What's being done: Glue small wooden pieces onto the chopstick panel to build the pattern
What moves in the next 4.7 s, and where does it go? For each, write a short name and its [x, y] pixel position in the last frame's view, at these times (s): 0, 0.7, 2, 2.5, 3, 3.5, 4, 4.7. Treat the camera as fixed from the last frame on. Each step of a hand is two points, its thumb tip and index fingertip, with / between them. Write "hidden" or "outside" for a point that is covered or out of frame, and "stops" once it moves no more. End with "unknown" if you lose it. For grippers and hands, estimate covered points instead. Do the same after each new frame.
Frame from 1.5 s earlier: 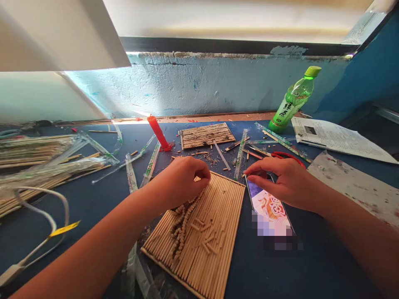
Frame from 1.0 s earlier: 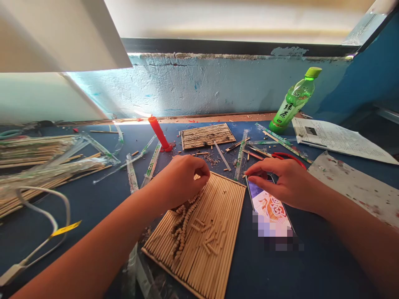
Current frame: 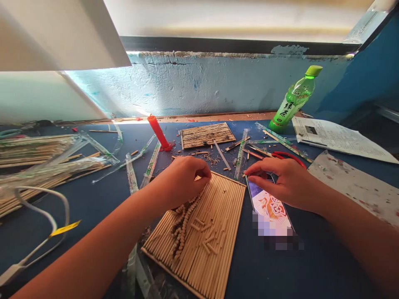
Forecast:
translucent hot glue stick: [222, 155] [222, 155] [222, 155] [222, 155] [222, 155] [222, 155] [219, 153] [233, 98]
right hand: [253, 181]/[246, 177] [253, 178]/[246, 177] [232, 180]/[220, 183] [236, 181]/[224, 184] [230, 186]/[218, 190] [228, 166]/[226, 167] [221, 160]/[221, 157] [246, 109]/[238, 108]

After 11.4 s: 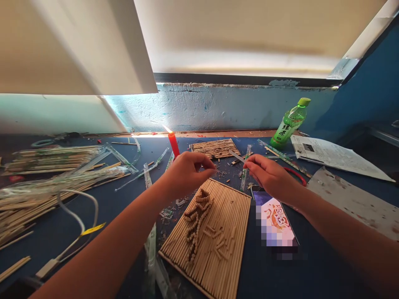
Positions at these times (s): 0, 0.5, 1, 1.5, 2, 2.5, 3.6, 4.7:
translucent hot glue stick: [240, 159] [239, 171] [235, 175] [234, 174] [235, 176] [240, 169] [235, 176] [248, 161]
small wooden piece: [216, 169] [219, 162] [222, 166] [222, 166] [222, 167] [221, 173] [221, 165] [221, 168]
left hand: [214, 171]/[215, 173] [219, 162]/[218, 161] [220, 164]/[219, 164] [220, 165]/[220, 165] [220, 165]/[222, 165] [220, 175]/[220, 176] [221, 167]/[220, 166] [221, 166]/[219, 167]
right hand: [247, 162]/[246, 169] [250, 177]/[246, 183] [246, 181]/[243, 187] [246, 180]/[242, 188] [247, 180]/[242, 189] [250, 174]/[246, 182] [247, 181]/[245, 190] [256, 167]/[250, 175]

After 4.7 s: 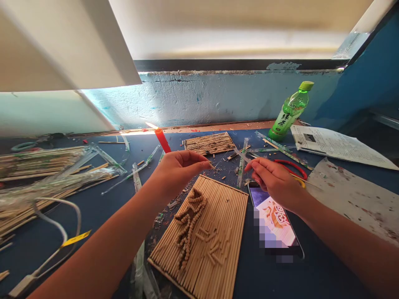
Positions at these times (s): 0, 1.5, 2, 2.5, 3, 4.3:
left hand: [212, 165]/[210, 165] [210, 188]/[213, 194] stops

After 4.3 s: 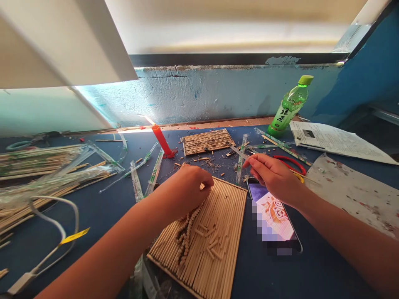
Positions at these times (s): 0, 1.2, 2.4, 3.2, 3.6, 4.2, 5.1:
translucent hot glue stick: [241, 154] [236, 157] [240, 156] [238, 159] [239, 162] [239, 163] [236, 169]
small wooden piece: hidden hidden [192, 154] [172, 164] [174, 166] [179, 166] [185, 167]
left hand: [210, 186]/[214, 191] [227, 252]/[232, 253] [191, 159]/[191, 156] [171, 164]/[167, 164] [172, 167]/[169, 166] [176, 167]/[173, 167] [183, 170]/[182, 171]
right hand: [250, 160]/[245, 168] [250, 164]/[243, 172] [248, 169]/[245, 170] [252, 162]/[249, 159] [253, 160]/[247, 165] [254, 160]/[249, 167] [252, 164]/[247, 171]

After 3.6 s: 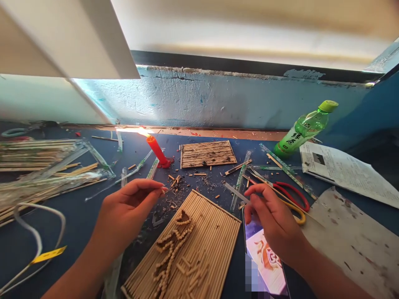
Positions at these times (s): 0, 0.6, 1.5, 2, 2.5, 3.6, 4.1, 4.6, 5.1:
translucent hot glue stick: [238, 194] [237, 199] [232, 208] [233, 208] [210, 162] [158, 138] stops
small wooden piece: [166, 189] [170, 194] [175, 200] [176, 200] [174, 200] [169, 201] stops
left hand: [163, 191]/[160, 188] [166, 196]/[163, 193] [171, 204]/[170, 204] [172, 203]/[170, 201] [172, 205]/[169, 199] [167, 208]/[168, 202] [165, 205]/[167, 197] stops
right hand: [253, 196]/[246, 197] [255, 202]/[248, 206] [252, 210]/[245, 211] [253, 209]/[245, 211] [224, 174]/[219, 181] [169, 143]/[168, 145] stops

